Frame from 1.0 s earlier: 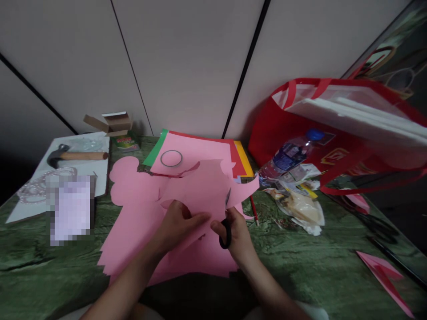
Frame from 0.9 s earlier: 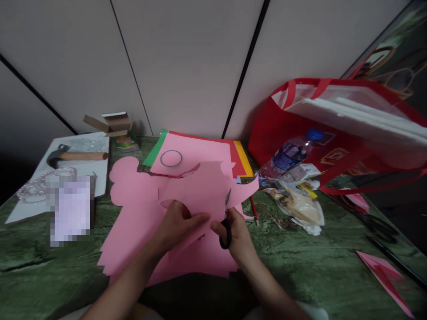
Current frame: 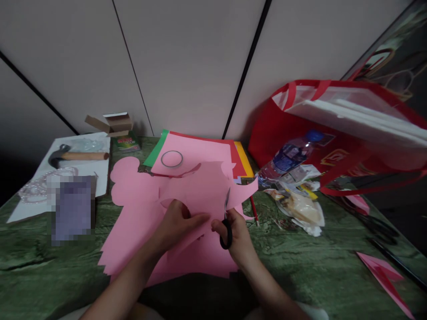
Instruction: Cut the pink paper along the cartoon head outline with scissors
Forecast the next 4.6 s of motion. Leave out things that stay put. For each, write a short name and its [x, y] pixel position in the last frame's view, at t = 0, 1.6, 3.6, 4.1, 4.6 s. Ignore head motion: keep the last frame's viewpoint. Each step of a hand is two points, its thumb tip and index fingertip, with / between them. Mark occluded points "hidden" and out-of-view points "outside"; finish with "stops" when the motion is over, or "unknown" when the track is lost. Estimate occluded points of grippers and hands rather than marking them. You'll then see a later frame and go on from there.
black-handled scissors: [226, 220] [225, 219] [207, 230] [215, 226] [222, 220]
pink paper with cartoon head outline: hidden [199, 193] hidden [188, 187] [193, 191]
right hand: [207, 219]/[214, 216] [209, 220]/[217, 225] [193, 235]/[196, 227] [204, 234]/[203, 226] [208, 222]/[208, 210]

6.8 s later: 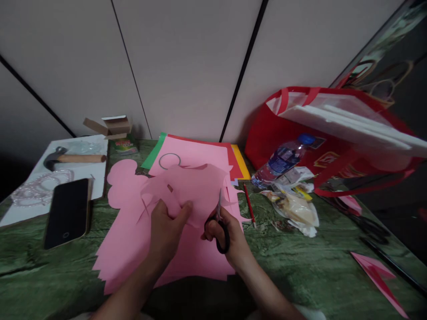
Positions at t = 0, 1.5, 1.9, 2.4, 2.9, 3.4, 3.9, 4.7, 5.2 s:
black-handled scissors: [220, 220] [215, 226] [217, 223] [217, 223] [217, 223] [218, 224] [218, 224] [217, 224] [214, 227]
left hand: [189, 200]/[179, 192] [193, 203]/[189, 202] [197, 207]/[195, 208] [198, 207]/[198, 219] [197, 207]/[195, 207] [196, 206]/[193, 209] [194, 205]/[191, 205] [193, 203]/[189, 204] [197, 205]/[197, 215]
right hand: [207, 221]/[209, 221] [198, 226]/[204, 223] [204, 225]/[206, 220] [204, 225]/[207, 224] [203, 223]/[206, 224] [203, 225]/[207, 224] [204, 225]/[208, 224] [203, 225]/[207, 228] [200, 228]/[205, 230]

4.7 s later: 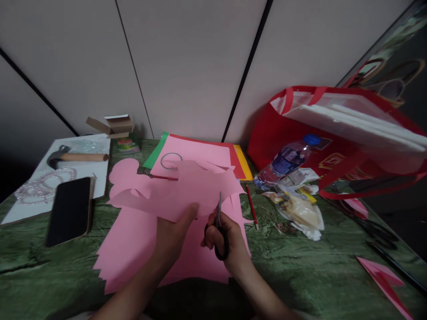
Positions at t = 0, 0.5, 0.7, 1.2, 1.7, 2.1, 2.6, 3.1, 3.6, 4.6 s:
black-handled scissors: [219, 225] [216, 228] [211, 232] [216, 229] [216, 228] [217, 227] [217, 227] [216, 227] [217, 227] [211, 232]
left hand: [194, 204]/[190, 204] [198, 205]/[199, 215] [199, 207]/[196, 215] [202, 212]/[195, 203] [203, 213]/[201, 220] [203, 212]/[201, 223] [202, 210]/[201, 213] [201, 209]/[199, 212] [202, 208]/[198, 210] [201, 207]/[198, 214]
right hand: [204, 226]/[209, 229] [201, 229]/[207, 231] [195, 235]/[202, 235] [198, 232]/[209, 228] [199, 233]/[208, 228] [200, 231]/[207, 227] [201, 230]/[207, 228] [202, 231]/[208, 228] [203, 230]/[208, 229] [195, 235]/[201, 233]

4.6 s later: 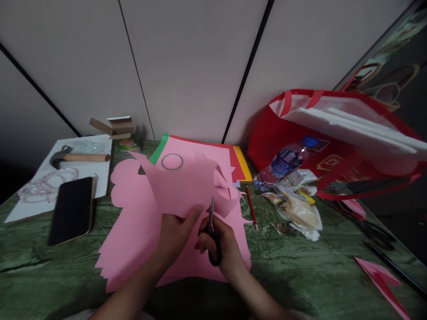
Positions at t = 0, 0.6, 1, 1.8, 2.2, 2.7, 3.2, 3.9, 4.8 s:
left hand: [201, 206]/[198, 213] [204, 212]/[202, 225] [205, 211]/[203, 225] [206, 211]/[204, 221] [204, 208]/[202, 226] [201, 206]/[200, 208] [198, 203]/[197, 208] [204, 212]/[204, 213] [204, 212]/[202, 215]
right hand: [195, 234]/[202, 232] [198, 232]/[205, 227] [200, 228]/[204, 227] [201, 228]/[208, 228] [201, 228]/[208, 228] [202, 228]/[208, 230] [191, 240]/[200, 237] [195, 236]/[203, 227] [196, 231]/[205, 227]

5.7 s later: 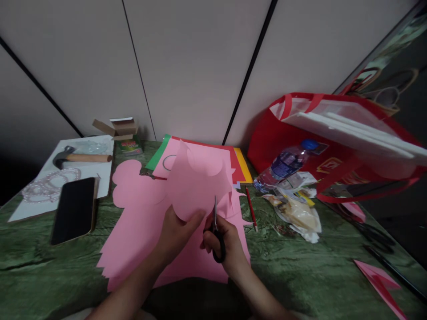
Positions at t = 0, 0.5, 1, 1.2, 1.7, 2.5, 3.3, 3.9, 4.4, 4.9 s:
left hand: [202, 211]/[199, 211] [201, 208]/[200, 214] [207, 215]/[206, 216] [207, 216]/[206, 217] [209, 216]/[208, 230] [207, 215]/[206, 229] [204, 212]/[202, 212] [206, 214]/[205, 220] [208, 217]/[208, 225] [208, 216]/[209, 228]

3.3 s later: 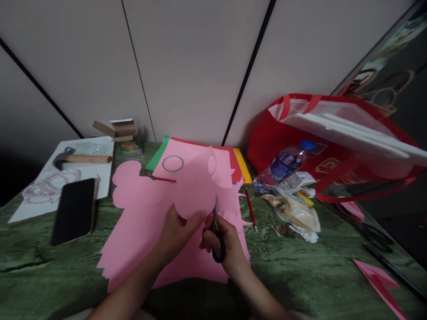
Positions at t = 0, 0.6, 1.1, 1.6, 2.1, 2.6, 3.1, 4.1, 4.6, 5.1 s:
pink paper with cartoon head outline: [197, 188] [195, 191] [198, 192] [198, 192] [197, 191] [197, 191] [190, 193] [198, 197] stops
left hand: [204, 212]/[202, 212] [206, 214]/[205, 220] [208, 217]/[208, 225] [208, 216]/[209, 228] [206, 215]/[205, 220] [204, 214]/[200, 212] [202, 211]/[203, 220] [207, 217]/[209, 215] unknown
right hand: [200, 231]/[208, 233] [195, 235]/[204, 228] [198, 236]/[208, 235] [199, 235]/[207, 233] [201, 235]/[205, 228] [202, 235]/[206, 229] [196, 242]/[202, 235] [198, 240]/[206, 232] [198, 237]/[205, 233] [200, 237]/[206, 236]

